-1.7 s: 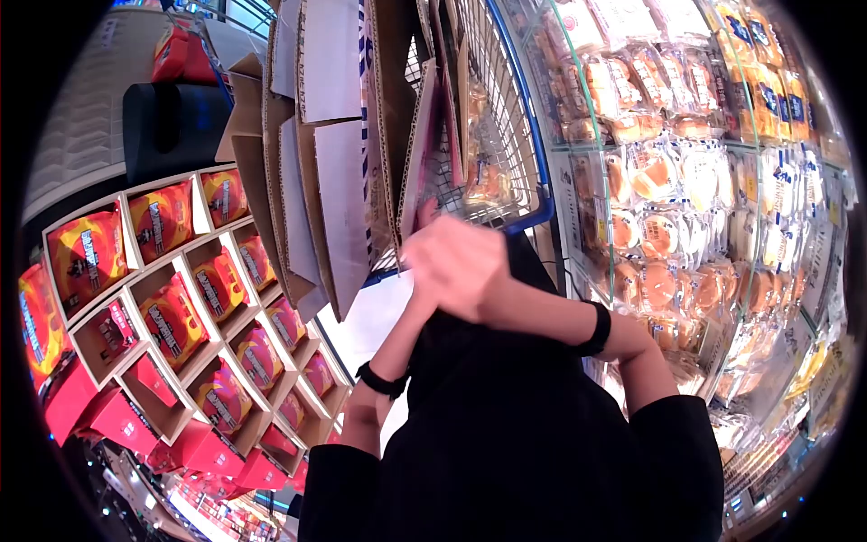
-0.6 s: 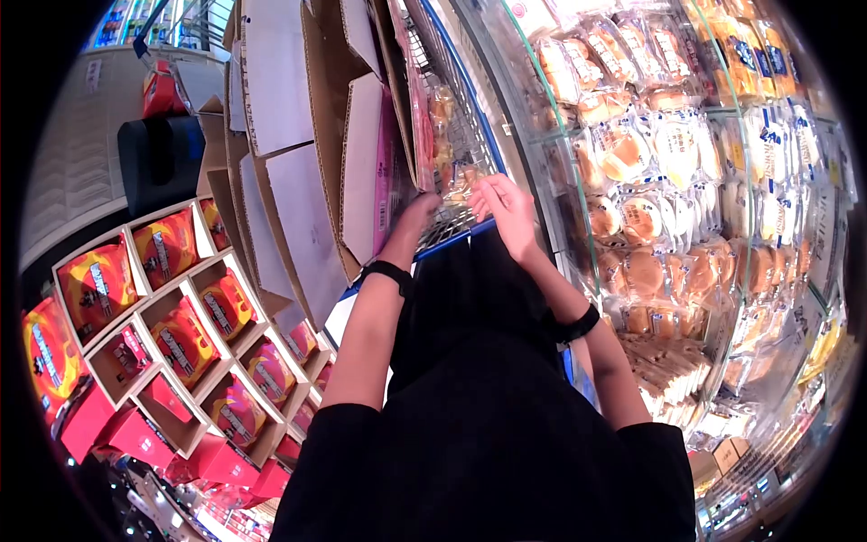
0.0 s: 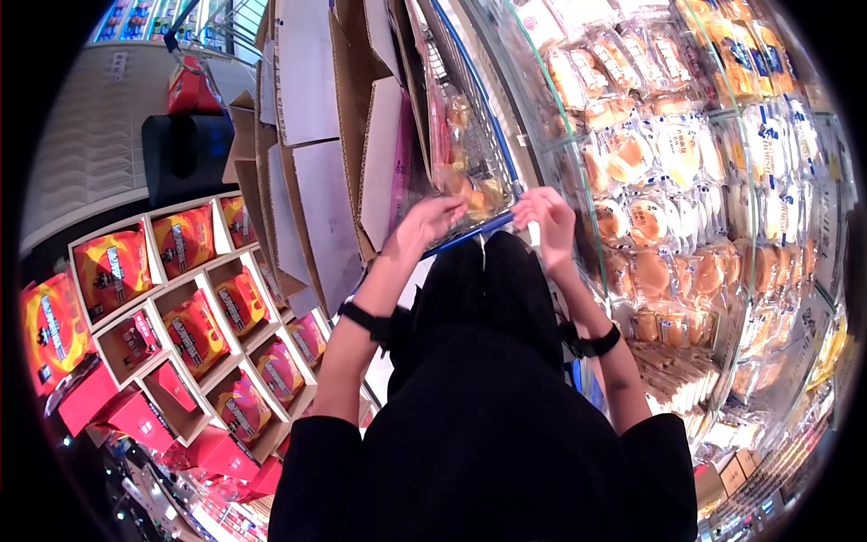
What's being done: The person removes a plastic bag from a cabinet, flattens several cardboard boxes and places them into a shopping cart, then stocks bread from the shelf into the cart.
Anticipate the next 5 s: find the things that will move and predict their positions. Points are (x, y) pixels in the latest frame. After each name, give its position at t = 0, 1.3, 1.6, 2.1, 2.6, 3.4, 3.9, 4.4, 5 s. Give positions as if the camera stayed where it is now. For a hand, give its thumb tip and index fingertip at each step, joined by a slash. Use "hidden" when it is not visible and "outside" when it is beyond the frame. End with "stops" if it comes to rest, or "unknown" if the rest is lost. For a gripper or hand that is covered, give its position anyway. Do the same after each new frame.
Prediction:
yellow bread in clear wrapper: (474, 194) (427, 276) (392, 307) (281, 280) hidden hidden hidden hidden hidden
yellow bread in clear wrapper: (457, 115) (457, 115) (457, 115) (457, 115) (457, 115) hidden hidden hidden (509, 149)
left hand: (458, 195)/(462, 196) (456, 325)/(409, 201) (440, 341)/(386, 223) (293, 309)/(300, 257) (359, 275)/(359, 261) (458, 120)/(444, 119) (468, 112)/(470, 110) (461, 114)/(465, 115) (516, 181)/(521, 186)
right hand: (532, 189)/(522, 192) (434, 220)/(432, 194) (362, 272)/(377, 224) (488, 171)/(469, 165) (507, 210)/(507, 206) (513, 220)/(515, 219) (512, 220)/(513, 219) (516, 223)/(519, 225) (576, 174)/(526, 173)

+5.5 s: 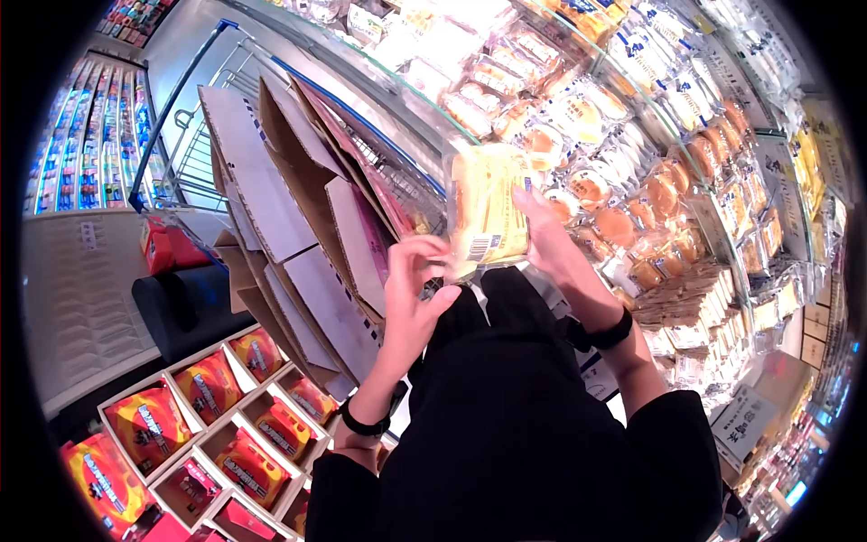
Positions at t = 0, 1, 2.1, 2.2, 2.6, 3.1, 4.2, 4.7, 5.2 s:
yellow bread in clear wrapper: (488, 206) (473, 228) (434, 298) (426, 267) (346, 256) (353, 292) stops
yellow bread in clear wrapper: hidden hidden hidden hidden hidden hidden (426, 228) (435, 229) (479, 234)
left hand: (457, 275)/(435, 251) (443, 315)/(440, 334) (403, 359)/(317, 342) (383, 355)/(300, 337) (310, 370)/(287, 363) (427, 307)/(419, 297) (420, 195)/(422, 195) (416, 199)/(418, 201) (454, 277)/(453, 268)
right hand: (506, 184)/(488, 167) (516, 188)/(458, 195) (462, 382)/(407, 305) (428, 338)/(398, 261) (334, 303)/(327, 241) (448, 219)/(448, 217) (482, 241)/(477, 236) (478, 241)/(473, 238) (487, 198)/(457, 207)

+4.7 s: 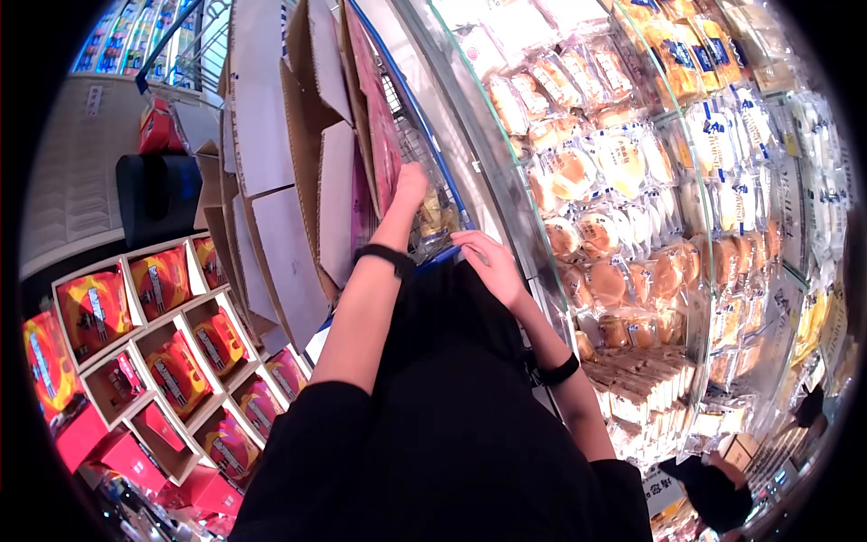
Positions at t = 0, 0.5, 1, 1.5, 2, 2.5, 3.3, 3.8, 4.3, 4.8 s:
yellow bread in clear wrapper: (428, 206) (466, 256) (456, 287) (393, 332) (319, 330) (243, 306) hidden hidden hidden hidden
left hand: (421, 168)/(421, 170) (419, 302)/(421, 293) (429, 366)/(412, 372) (445, 406)/(423, 419) (281, 351)/(279, 360) (210, 321)/(214, 327) (454, 217)/(446, 215) (461, 228)/(454, 225) (439, 229)/(433, 225) (444, 229)/(439, 225)
right hand: (465, 246)/(460, 240) (491, 216)/(456, 208) (500, 241)/(460, 184) (407, 287)/(349, 247) (370, 247)/(355, 226) (441, 210)/(432, 212) (493, 259)/(488, 256) (553, 335)/(552, 330) (555, 341)/(554, 336) (549, 348)/(548, 344)

